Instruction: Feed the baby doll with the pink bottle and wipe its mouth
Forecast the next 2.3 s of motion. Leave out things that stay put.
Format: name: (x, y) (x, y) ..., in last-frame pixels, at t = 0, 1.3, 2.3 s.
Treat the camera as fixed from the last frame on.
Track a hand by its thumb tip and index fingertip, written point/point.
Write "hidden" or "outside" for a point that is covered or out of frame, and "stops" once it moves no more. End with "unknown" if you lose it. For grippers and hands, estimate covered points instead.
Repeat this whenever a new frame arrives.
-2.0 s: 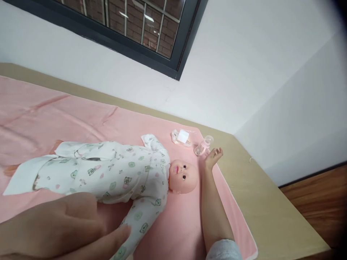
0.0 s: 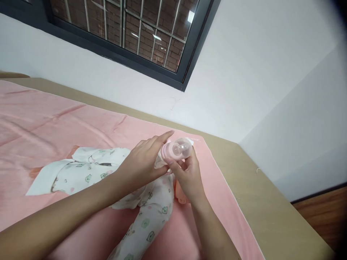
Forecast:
pink baby bottle: (167, 154) (113, 131) (117, 135)
clear bottle cap: (183, 148) (204, 161) (205, 161)
left hand: (169, 161)/(173, 134) (119, 129)/(109, 122) (114, 118)/(89, 84)
right hand: (168, 158)/(174, 145) (200, 162)/(213, 159) (201, 160)/(212, 159)

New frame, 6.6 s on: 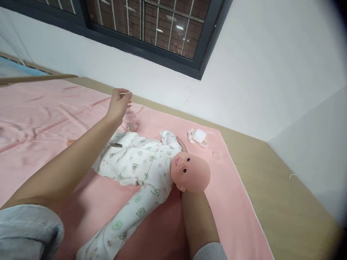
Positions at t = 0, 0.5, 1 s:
left hand: (134, 92)/(130, 89) (130, 124)/(128, 111) (132, 125)/(133, 114)
right hand: (167, 174)/(167, 167) (184, 193)/(179, 186) (171, 176)/(169, 166)

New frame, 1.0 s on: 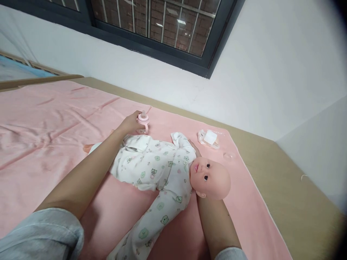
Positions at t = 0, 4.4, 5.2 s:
pink baby bottle: (142, 123) (178, 154) (178, 155)
baby doll in white pajamas: (155, 165) (155, 178) (155, 178)
left hand: (144, 127)/(143, 116) (173, 162)/(185, 156) (175, 162)/(185, 156)
right hand: (185, 178)/(183, 168) (197, 190)/(191, 182) (202, 196)/(196, 190)

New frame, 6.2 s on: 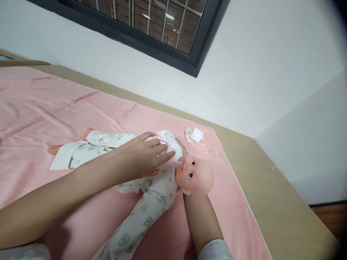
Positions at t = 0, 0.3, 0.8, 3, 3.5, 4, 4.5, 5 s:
pink baby bottle: (163, 154) (163, 154) (163, 154) (162, 154) (162, 154) (156, 138) (135, 117) (122, 120)
baby doll in white pajamas: (139, 180) (139, 180) (139, 181) (139, 180) (139, 181) (138, 169) (137, 164) (137, 164)
left hand: (160, 163)/(170, 155) (159, 164)/(171, 155) (158, 164)/(171, 155) (159, 163)/(171, 154) (160, 163)/(172, 154) (155, 144)/(165, 131) (135, 123)/(140, 107) (131, 124)/(121, 110)
right hand: (178, 185)/(178, 179) (187, 194)/(184, 191) (179, 188)/(179, 183) (192, 198)/(194, 195) (189, 195)/(184, 190) (175, 180)/(173, 172) (180, 186)/(177, 180) (191, 194)/(184, 188)

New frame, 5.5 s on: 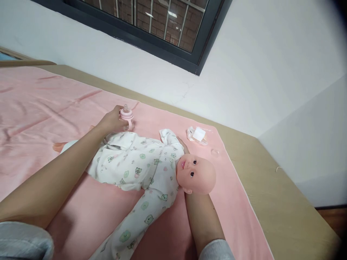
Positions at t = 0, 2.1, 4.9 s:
baby doll in white pajamas: (139, 162) (150, 169) (150, 172)
left hand: (131, 123)/(122, 109) (212, 163)/(199, 170) (211, 160)/(201, 162)
right hand: (195, 196)/(194, 195) (183, 198)/(187, 190) (199, 145)/(199, 140)

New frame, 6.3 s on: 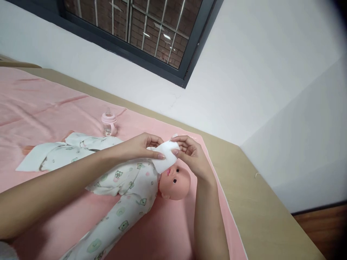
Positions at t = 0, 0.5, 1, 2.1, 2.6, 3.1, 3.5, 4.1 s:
white wipe: (165, 156) (158, 151) (157, 154) (160, 172) (163, 173) (162, 169) (163, 169) (164, 164)
left hand: (166, 158)/(166, 153) (162, 160)/(166, 157) (162, 159)/(161, 157) (160, 169)/(156, 171) (160, 170)/(160, 178) (155, 163)/(162, 173) (156, 163)/(163, 174) (154, 161)/(163, 168)
right hand: (174, 150)/(173, 142) (166, 149)/(168, 137) (165, 150)/(168, 135) (180, 149)/(180, 146) (175, 156)/(174, 154) stops

